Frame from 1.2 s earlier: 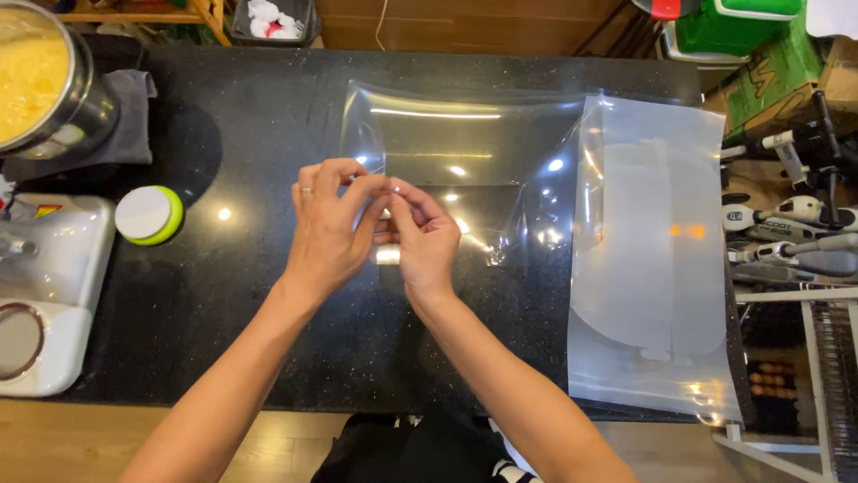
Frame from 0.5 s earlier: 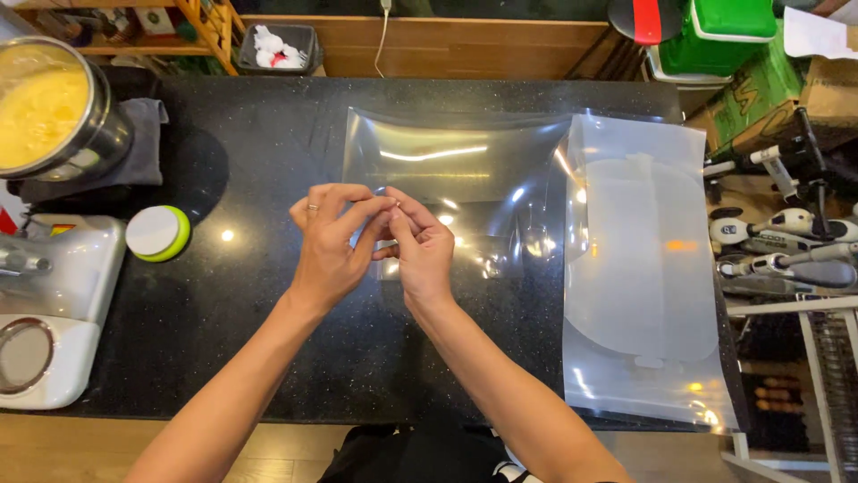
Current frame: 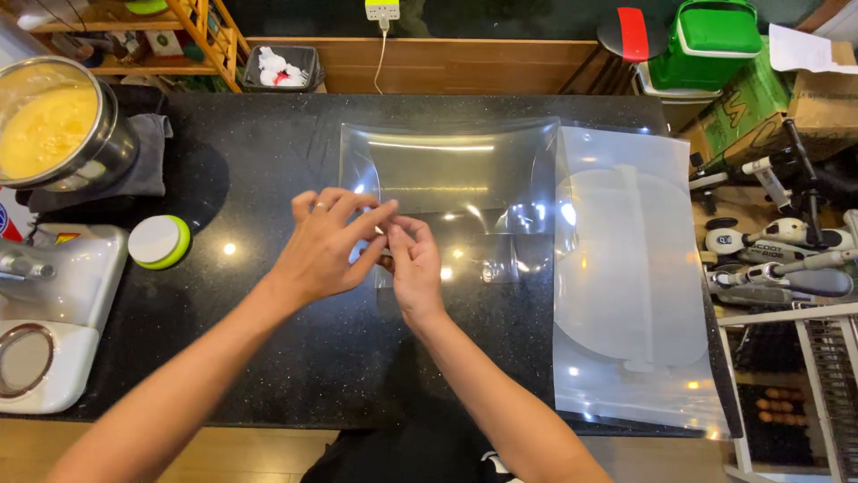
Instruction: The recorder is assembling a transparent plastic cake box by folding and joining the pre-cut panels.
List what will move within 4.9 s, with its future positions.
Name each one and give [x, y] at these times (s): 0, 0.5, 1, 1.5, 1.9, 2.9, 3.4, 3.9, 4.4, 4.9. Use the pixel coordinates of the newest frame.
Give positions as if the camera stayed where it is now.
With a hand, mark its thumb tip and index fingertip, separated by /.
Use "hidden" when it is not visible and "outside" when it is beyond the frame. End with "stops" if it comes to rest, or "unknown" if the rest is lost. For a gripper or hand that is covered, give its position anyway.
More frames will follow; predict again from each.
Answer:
transparent plastic cake box body: [449, 201] [450, 206] [447, 198] [444, 197] [438, 201] [397, 204] [390, 205] [387, 196] [384, 196] [395, 201]
left hand: [381, 242]/[392, 207] [383, 243]/[389, 223] [392, 230]/[393, 212] [386, 236]/[390, 211] [378, 205]/[339, 169] [323, 260]/[300, 218] [348, 290]/[286, 242] [394, 276]/[392, 258] [298, 215]/[304, 228] [315, 170]/[304, 181]
right hand: [393, 229]/[391, 216] [399, 238]/[387, 237] [397, 229]/[389, 231] [399, 231]/[392, 234] [415, 226]/[398, 239] [493, 249]/[498, 220] [458, 288]/[496, 226] [438, 279]/[430, 255] [466, 223]/[489, 212] [473, 165]/[487, 175]

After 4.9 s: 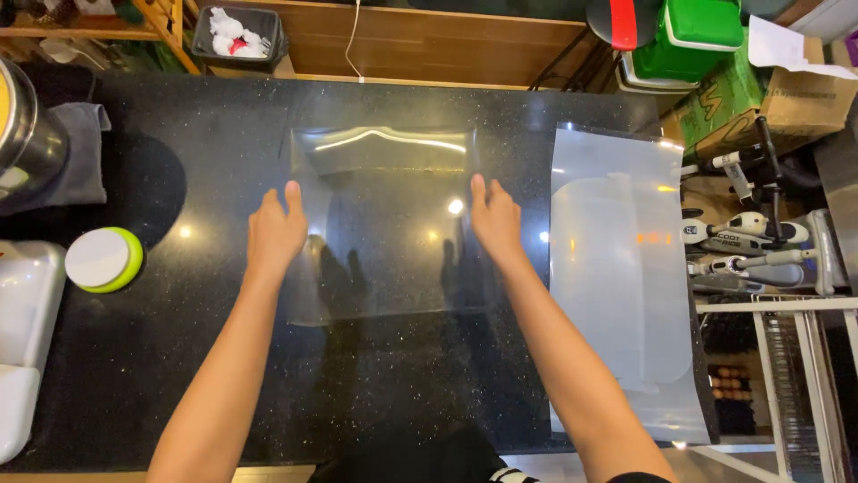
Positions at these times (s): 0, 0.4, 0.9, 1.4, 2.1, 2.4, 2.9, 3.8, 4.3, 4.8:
transparent plastic cake box body: [386, 221] [386, 228] [393, 242] [399, 256] [410, 262] [414, 272] [410, 288] [405, 247] [404, 248] [397, 290]
left hand: [291, 188]/[277, 196] [300, 182]/[272, 179] [327, 137]/[307, 106] [399, 154]/[390, 156] [329, 162]/[330, 171] [295, 149]/[331, 170] [290, 180]/[323, 184] [343, 337]/[336, 308] [318, 331]/[321, 291] [294, 350]/[313, 343]
right hand: [476, 182]/[488, 189] [470, 173]/[485, 179] [454, 140]/[471, 119] [424, 156]/[431, 153] [473, 155]/[470, 164] [500, 145]/[478, 167] [500, 162]/[478, 177] [488, 336]/[508, 299] [495, 331]/[496, 312] [503, 304]/[478, 313]

